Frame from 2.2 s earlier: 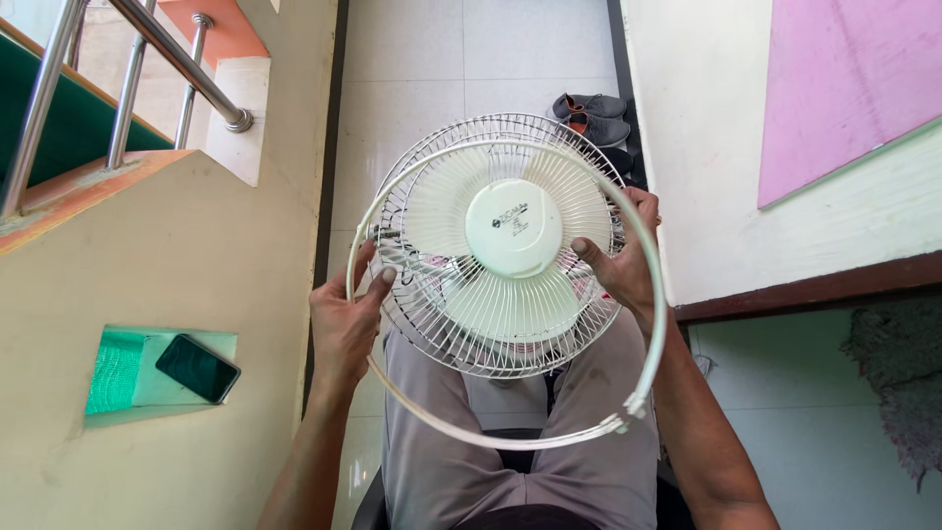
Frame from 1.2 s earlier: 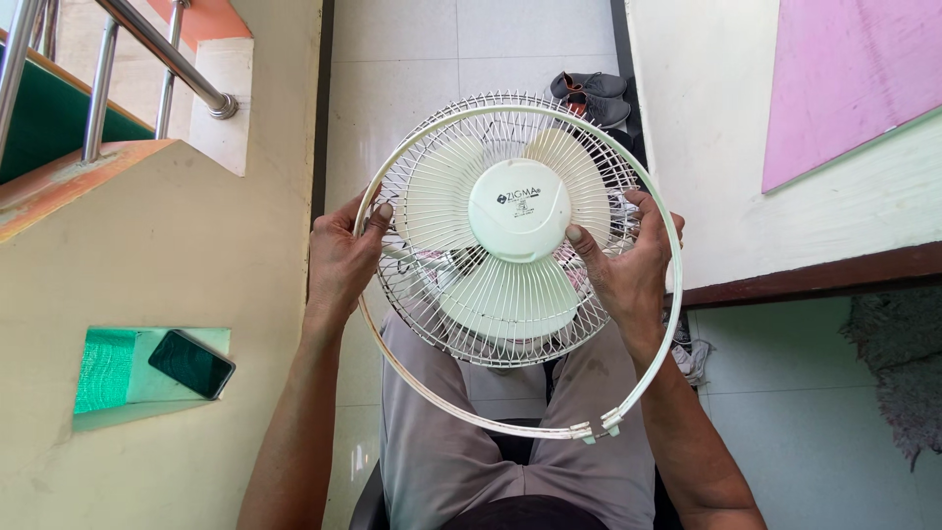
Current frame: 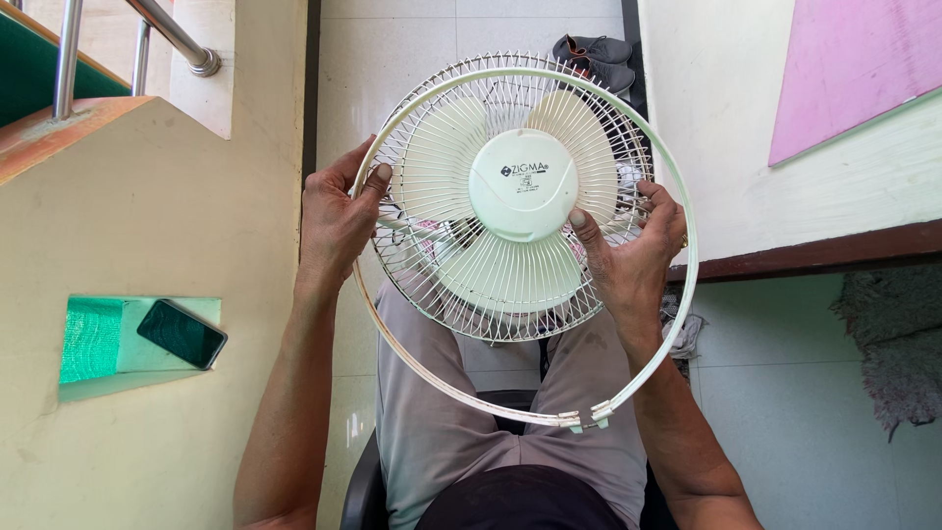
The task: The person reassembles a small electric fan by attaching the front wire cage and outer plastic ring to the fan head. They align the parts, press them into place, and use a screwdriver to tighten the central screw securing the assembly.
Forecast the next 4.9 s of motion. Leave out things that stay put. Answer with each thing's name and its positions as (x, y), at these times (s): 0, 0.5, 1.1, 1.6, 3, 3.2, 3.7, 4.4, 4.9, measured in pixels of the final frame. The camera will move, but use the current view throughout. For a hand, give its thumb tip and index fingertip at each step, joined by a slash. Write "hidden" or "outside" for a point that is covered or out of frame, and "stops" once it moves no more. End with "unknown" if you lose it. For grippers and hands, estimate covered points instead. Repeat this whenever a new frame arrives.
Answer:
white plastic ring: (524, 246) (518, 259) (512, 248) (513, 243) (513, 198) (516, 203) (508, 204) stops
left hand: (391, 168)/(378, 138) (385, 168)/(377, 144) (376, 165)/(383, 151) (362, 163)/(375, 140) (364, 192)/(374, 165) (374, 191)/(380, 175) (370, 197)/(366, 174) (363, 198)/(362, 181) (363, 204)/(365, 197)
right hand: (573, 217)/(644, 189) (582, 224)/(638, 195) (652, 227)/(658, 193) (675, 232)/(670, 215) (668, 183)/(660, 173) (664, 190)/(661, 180) (655, 207)/(655, 193) (649, 215)/(648, 197) (649, 217)/(647, 198)

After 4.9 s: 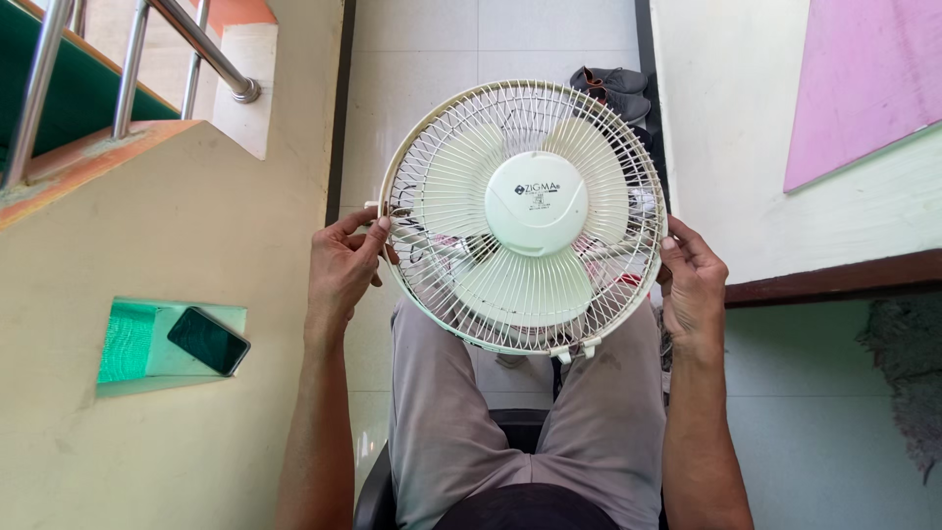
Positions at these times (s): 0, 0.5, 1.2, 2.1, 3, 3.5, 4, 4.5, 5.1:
white plastic ring: (523, 218) (521, 214) (521, 215) (519, 214) (521, 208) (517, 208) stops
left hand: (387, 218)/(389, 212) (387, 217)/(380, 208) (384, 224)/(382, 212) (404, 286)/(407, 280) (503, 353)/(510, 338) (496, 330)/(513, 329) (498, 321)/(514, 316) stops
right hand: (664, 237)/(662, 218) (663, 238)/(664, 219) (661, 238)/(662, 219) (647, 280)/(642, 267) (573, 346)/(559, 347) (568, 337)/(546, 332) (566, 338)/(545, 332) stops

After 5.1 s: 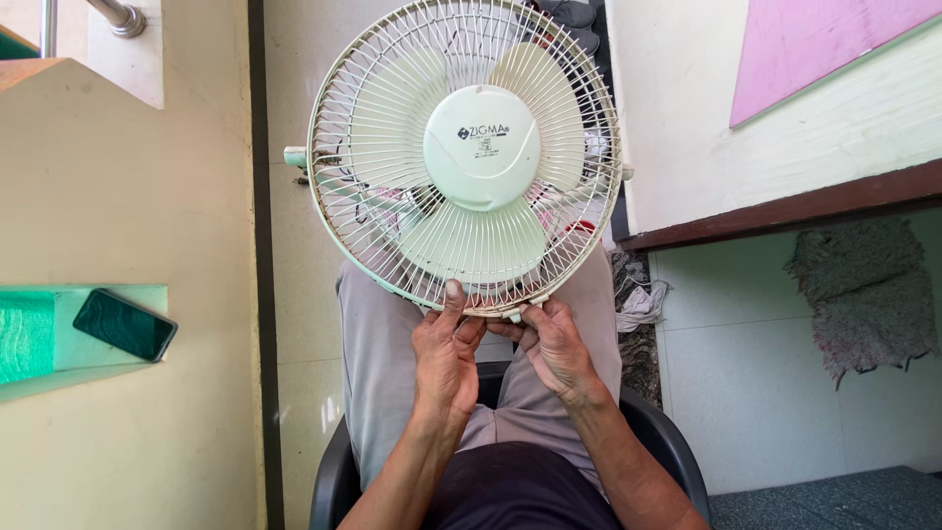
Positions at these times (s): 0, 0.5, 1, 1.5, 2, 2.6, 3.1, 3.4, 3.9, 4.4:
left hand: (450, 287)/(467, 282) (450, 294)/(464, 288) (453, 299)/(461, 290) (456, 297)/(464, 285) (399, 301)/(413, 303) (408, 295)/(410, 302) (404, 300)/(409, 297) (405, 300)/(411, 297) (432, 313)/(436, 310) (484, 318)/(490, 315)
right hand: (523, 302)/(506, 293) (565, 298)/(553, 277) (595, 241)/(590, 234) (592, 248)/(592, 231) (549, 304)/(566, 289) (485, 317)/(460, 319) (476, 319)/(457, 315) (477, 321)/(461, 315) (540, 330)/(524, 323) (569, 294)/(561, 283)

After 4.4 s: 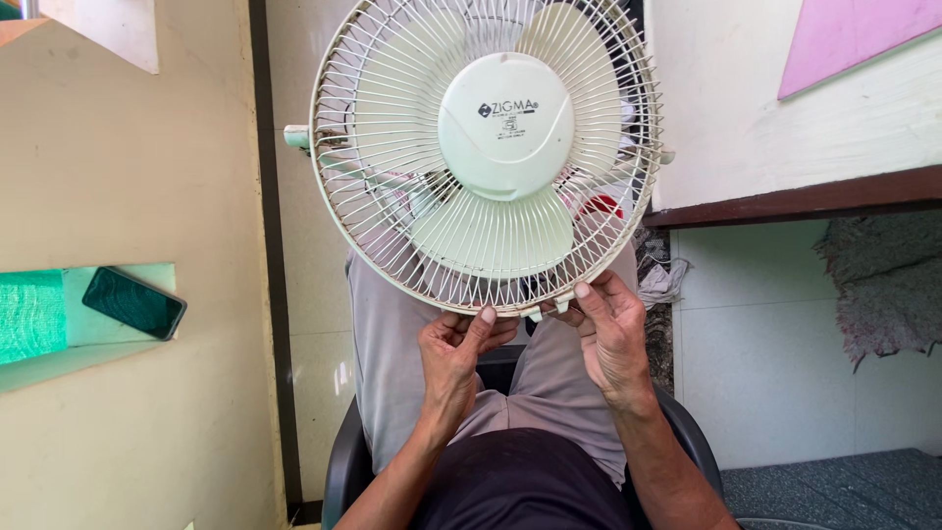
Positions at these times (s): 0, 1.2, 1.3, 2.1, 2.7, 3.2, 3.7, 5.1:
white plastic ring: (483, 141) (484, 145) (484, 145) (484, 144) (492, 172) (491, 171) (483, 145) (484, 143)
front wire cage with logo cap: (500, 131) (496, 136) (496, 136) (496, 128) (506, 161) (505, 159) (496, 129) (492, 127)
left hand: (490, 311)/(497, 306) (345, 253)/(319, 220) (352, 232)/(303, 180) outside outside/(402, 3) outside (402, 112)/(373, 47) (401, 89)/(382, 20)
right hand: (582, 287)/(573, 274) (656, 237)/(677, 177) (636, 227)/(670, 147) (645, 17)/(626, 7) (617, 9)/(594, 11) outside (598, 93)/(595, 34) (601, 119)/(608, 57)

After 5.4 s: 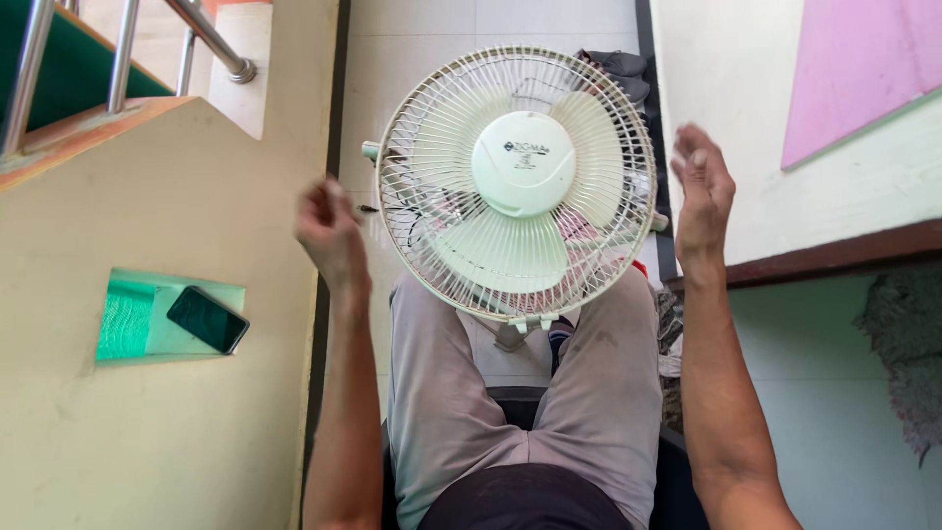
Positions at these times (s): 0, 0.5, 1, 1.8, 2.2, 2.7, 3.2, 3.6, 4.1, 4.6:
left hand: (331, 181)/(343, 182) (390, 244)/(394, 233) (407, 258)/(394, 234) (395, 234)/(391, 206) (374, 173)/(389, 152) (409, 267)/(409, 254) (464, 306)/(417, 269) (453, 297)/(422, 266) (438, 290)/(415, 257) (441, 290)/(417, 257)
right hand: (699, 149)/(687, 127) (660, 171)/(634, 172) (660, 174)/(645, 156) (671, 197)/(659, 171) (642, 250)/(647, 217) (692, 180)/(665, 164) (621, 279)/(625, 251) (589, 285)/(602, 266) stops

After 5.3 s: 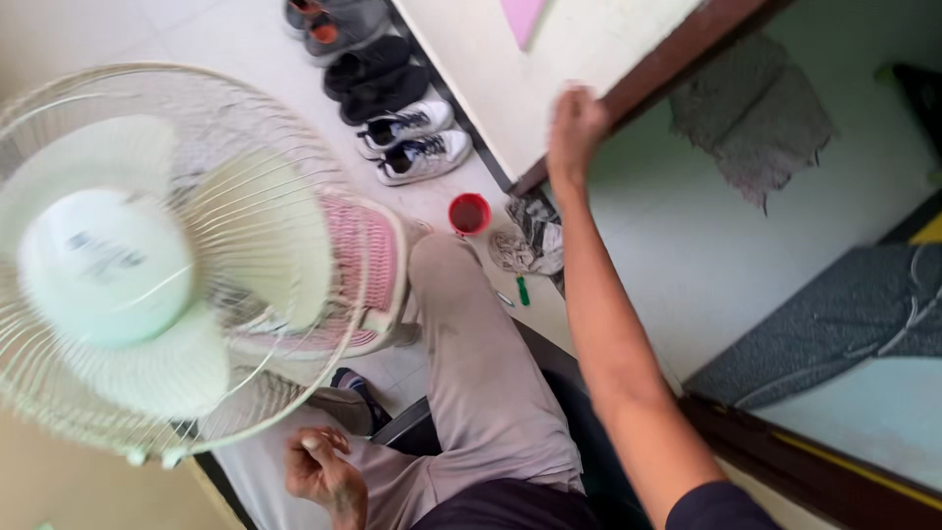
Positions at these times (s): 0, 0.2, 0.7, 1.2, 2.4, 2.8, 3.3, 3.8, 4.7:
white plastic ring: (147, 262) (147, 262) (147, 262) (147, 262) (147, 262) (147, 262) (262, 250) (246, 249) (243, 219)
front wire cage with logo cap: (118, 265) (118, 265) (118, 265) (118, 265) (118, 265) (118, 265) (118, 265) (118, 265) (186, 219)
white electric table fan: (169, 272) (169, 272) (169, 272) (169, 272) (169, 272) (169, 272) (169, 272) (169, 272) (256, 223)
green and yellow screwdriver: (521, 287) (521, 287) (562, 292) (558, 325) (522, 287) (501, 212) (490, 396) (351, 507) (441, 318)
left hand: (307, 435)/(324, 439) (342, 398)/(355, 409) (357, 409)/(368, 423) (374, 422)/(384, 434) (383, 439)/(392, 448) (351, 434)/(368, 434) (153, 510)/(153, 465) (165, 501)/(151, 467) outside
right hand: (562, 101)/(553, 125) (517, 246)/(520, 247) (551, 288)/(567, 290) (552, 325)/(563, 337) (518, 286)/(521, 280) (495, 221)/(511, 218) (486, 436)/(484, 393) outside/(331, 521) (390, 368)/(391, 308)

